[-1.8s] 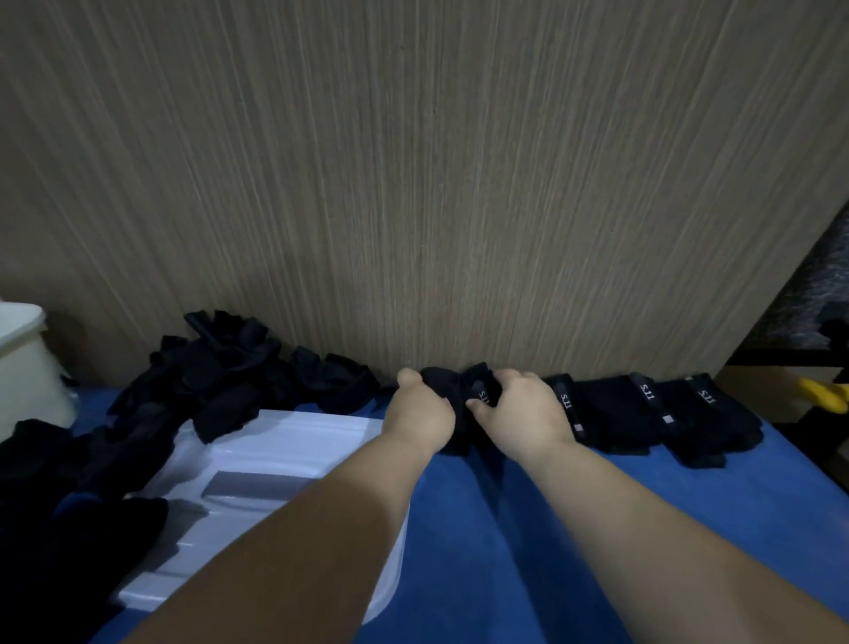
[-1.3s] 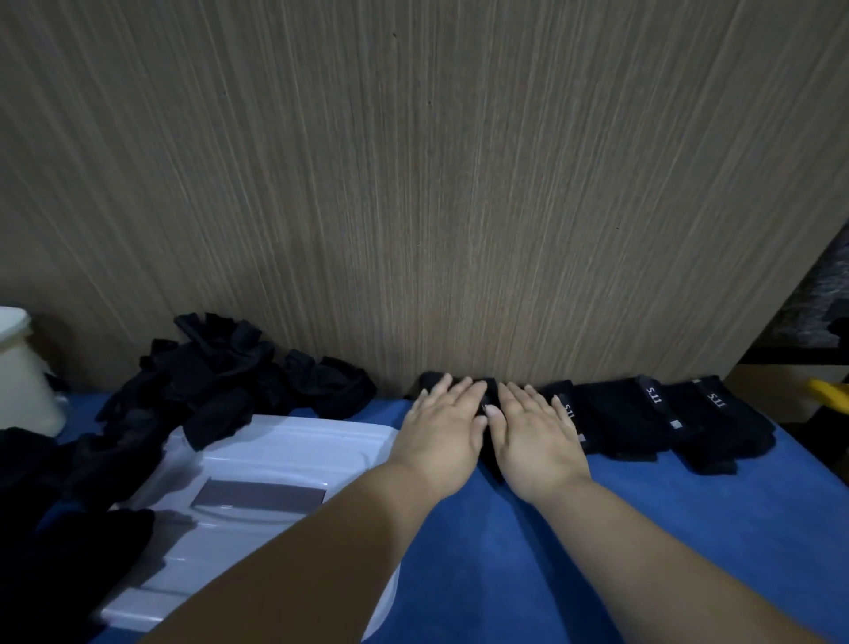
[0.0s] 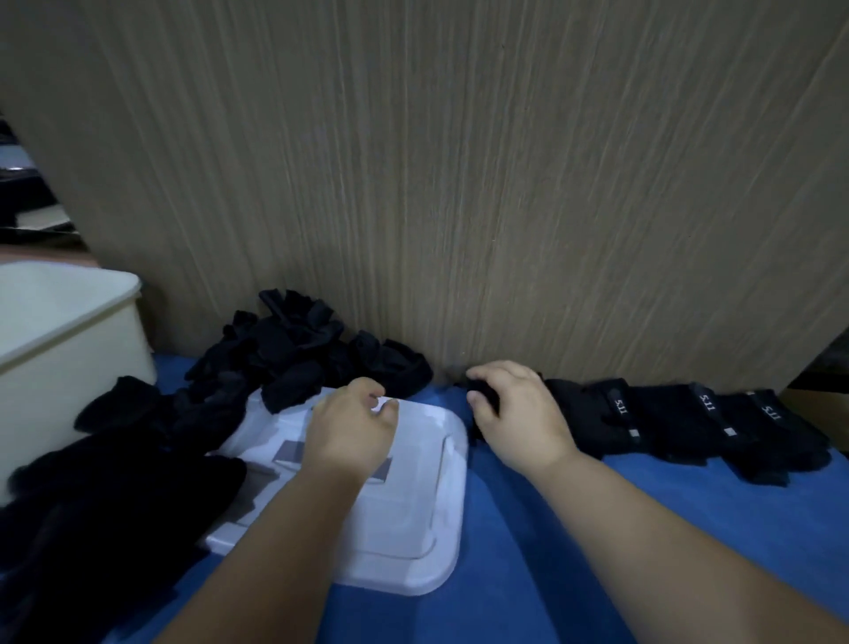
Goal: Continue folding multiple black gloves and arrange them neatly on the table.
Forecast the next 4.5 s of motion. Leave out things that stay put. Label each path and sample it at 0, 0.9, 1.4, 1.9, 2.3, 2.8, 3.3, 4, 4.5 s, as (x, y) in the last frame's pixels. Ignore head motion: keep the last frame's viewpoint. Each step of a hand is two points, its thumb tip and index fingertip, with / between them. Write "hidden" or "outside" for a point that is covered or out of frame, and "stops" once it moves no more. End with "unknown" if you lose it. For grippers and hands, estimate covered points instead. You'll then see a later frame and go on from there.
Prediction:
black fingerless glove: (391, 365) (423, 411) (541, 607) outside (606, 623) (604, 609) (609, 586) (634, 583) (574, 594)
left hand: (386, 395)/(381, 386) (419, 428)/(421, 426) (545, 634)/(520, 625) outside (579, 597)/(547, 594) (569, 574)/(543, 584) (566, 558)/(536, 575) (603, 560)/(577, 579) (566, 539)/(549, 503)
right hand: (473, 389)/(468, 369) (430, 415)/(427, 405) (536, 595)/(536, 590) outside/(592, 620) (656, 634)/(614, 597) (606, 627)/(649, 628) (625, 639)/(614, 578) (651, 582)/(676, 595) (617, 604)/(590, 552)

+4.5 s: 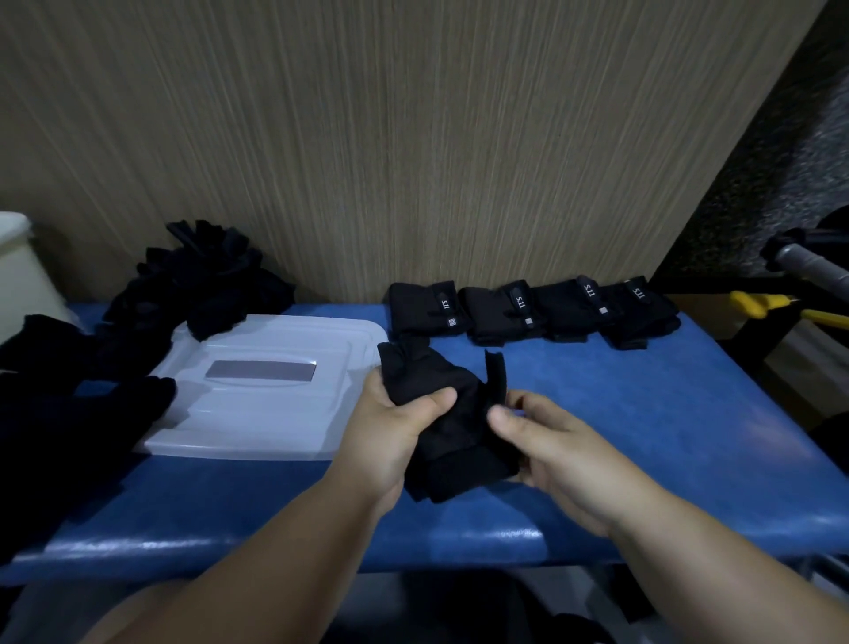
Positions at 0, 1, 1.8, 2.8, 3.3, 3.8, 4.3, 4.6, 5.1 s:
black fingerless glove: (451, 425) (487, 444) (504, 463) (567, 425) (564, 424) (601, 406) stops
black fingerless glove: (96, 422) (96, 422) (96, 422) (96, 422) (96, 422) (96, 422) (96, 422) (149, 410) (178, 396)
left hand: (452, 393)/(443, 372) (475, 434)/(485, 390) (485, 459)/(504, 422) (591, 436)/(574, 382) (570, 439)/(545, 374) (331, 396)/(328, 364) (129, 400)/(127, 387) (102, 423)/(79, 386) (121, 404)/(118, 379)
right hand: (477, 420)/(472, 400) (501, 454)/(486, 410) (513, 427)/(533, 428) (589, 409)/(590, 366) (588, 405)/(591, 359) (445, 422)/(432, 404) (202, 387)/(195, 382) (118, 396)/(150, 353) (178, 359)/(170, 356)

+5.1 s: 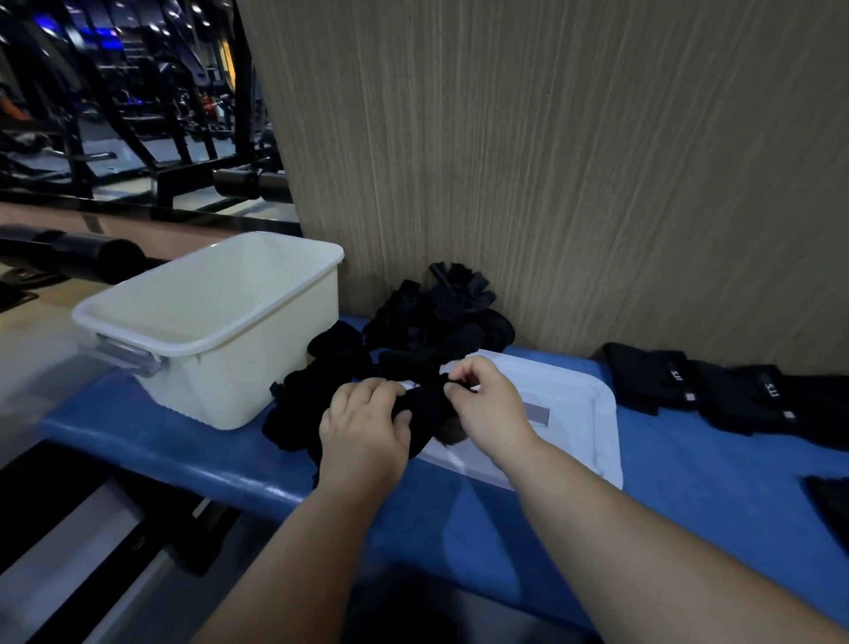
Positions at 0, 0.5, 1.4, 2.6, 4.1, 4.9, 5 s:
black fingerless glove: (830, 507) (830, 507) (830, 507) (830, 507) outside (795, 537) (741, 522)
black fingerless glove: (422, 410) (510, 414) (683, 484) (722, 526) (744, 545) (732, 558) (738, 587)
left hand: (403, 410)/(399, 387) (442, 406)/(441, 387) (761, 515)/(729, 487) (740, 483)/(735, 483) (752, 547)/(780, 540) (762, 539)/(794, 540) (757, 521)/(785, 529)
right hand: (450, 382)/(449, 379) (566, 381)/(572, 374) (765, 553)/(757, 517) (816, 544)/(817, 469) outside outside outside

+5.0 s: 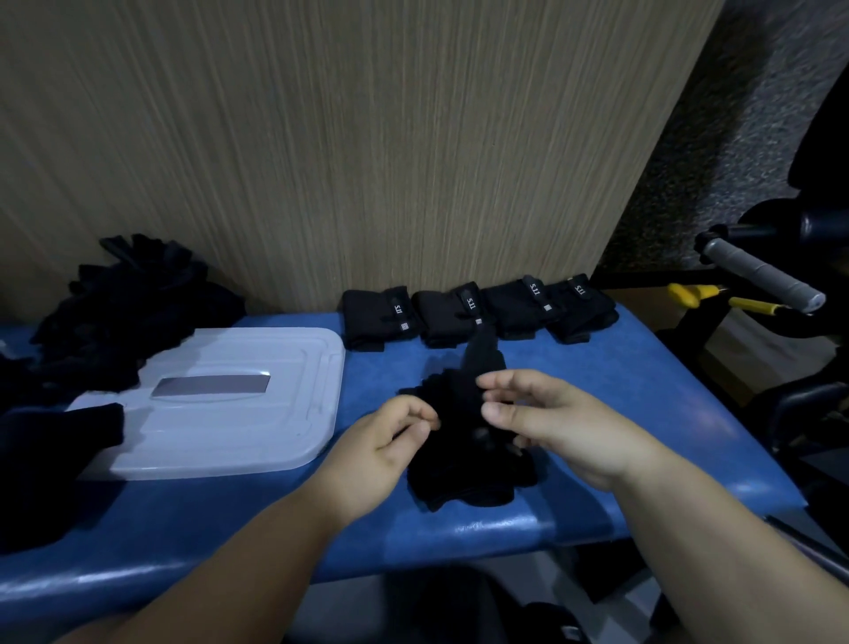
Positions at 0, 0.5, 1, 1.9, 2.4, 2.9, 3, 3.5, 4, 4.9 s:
black fingerless glove: (471, 418) (467, 424) (454, 419) (449, 440) (448, 442) (456, 438) (457, 438) (464, 419) (452, 432) (440, 444)
black fingerless glove: (454, 475) (467, 487) (458, 484) (453, 470) (451, 475) (459, 469) (460, 469) (465, 421) (453, 442) (441, 452)
left hand: (425, 423)/(441, 422) (437, 410)/(423, 402) (419, 392)/(411, 370) (445, 440)/(451, 391) (427, 453)/(429, 399) (396, 473)/(444, 425) (406, 470)/(446, 423) (431, 424)/(429, 432) (418, 413)/(406, 381) (441, 476)/(425, 387)
right hand: (481, 415)/(473, 383) (505, 404)/(509, 402) (478, 412)/(479, 376) (453, 434)/(443, 387) (472, 434)/(461, 390) (526, 457)/(480, 426) (523, 462)/(477, 432) (493, 480)/(471, 419) (470, 424)/(478, 382) (462, 428)/(454, 384)

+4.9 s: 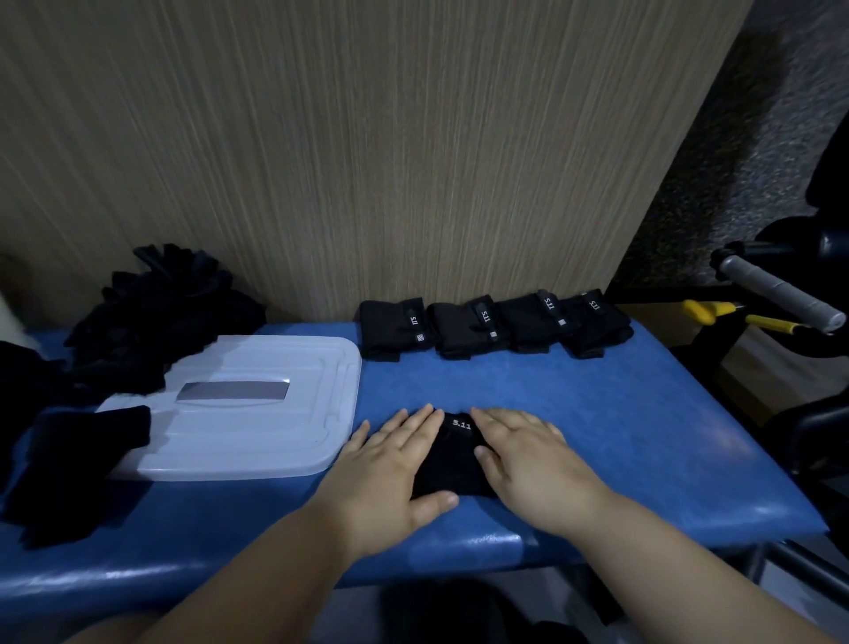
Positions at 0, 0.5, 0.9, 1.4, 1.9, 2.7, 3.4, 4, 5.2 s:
black fingerless glove: (455, 454) (454, 436) (448, 426) (437, 393) (408, 294) (396, 319) (392, 324) (398, 314) (398, 314)
black fingerless glove: (455, 462) (454, 444) (448, 434) (437, 399) (407, 298) (396, 324) (392, 330) (397, 325) (397, 325)
black fingerless glove: (73, 469) (73, 469) (73, 469) (73, 469) (73, 469) (73, 469) (73, 469) (73, 469) (303, 411)
left hand: (455, 486)/(441, 397) (423, 428)/(403, 402) (433, 418)/(397, 395) (422, 395)/(431, 387) (373, 259)/(389, 290) (375, 307)/(394, 281) (380, 317)/(378, 294) (263, 355)/(264, 324) (285, 391)/(289, 375)
right hand: (476, 438)/(469, 395) (464, 452)/(478, 430) (458, 449)/(465, 442) (453, 376)/(444, 376) (412, 276)/(417, 278) (394, 305)/(399, 285) (396, 319)/(403, 294) (323, 325)/(320, 309) (298, 387)/(312, 392)

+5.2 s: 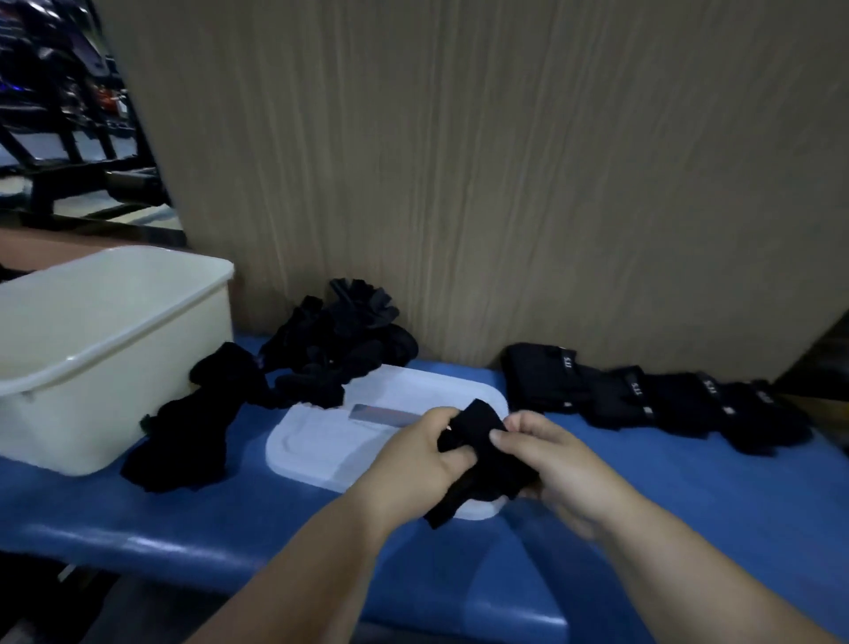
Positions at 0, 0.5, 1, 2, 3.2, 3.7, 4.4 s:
black fingerless glove: (480, 458) (629, 496) (628, 492) (649, 503) (634, 490) (619, 509) (614, 530)
left hand: (482, 438)/(482, 422) (612, 465)/(612, 439) (638, 478)/(628, 482) (674, 550)/(669, 521) (653, 456)/(620, 500) (593, 475)/(590, 458) (623, 530)/(615, 475)
right hand: (487, 435)/(500, 443) (643, 482)/(638, 462) (662, 514)/(654, 462) (679, 485)/(717, 496) (673, 490)/(673, 441) (652, 501)/(657, 462) (659, 531)/(633, 490)

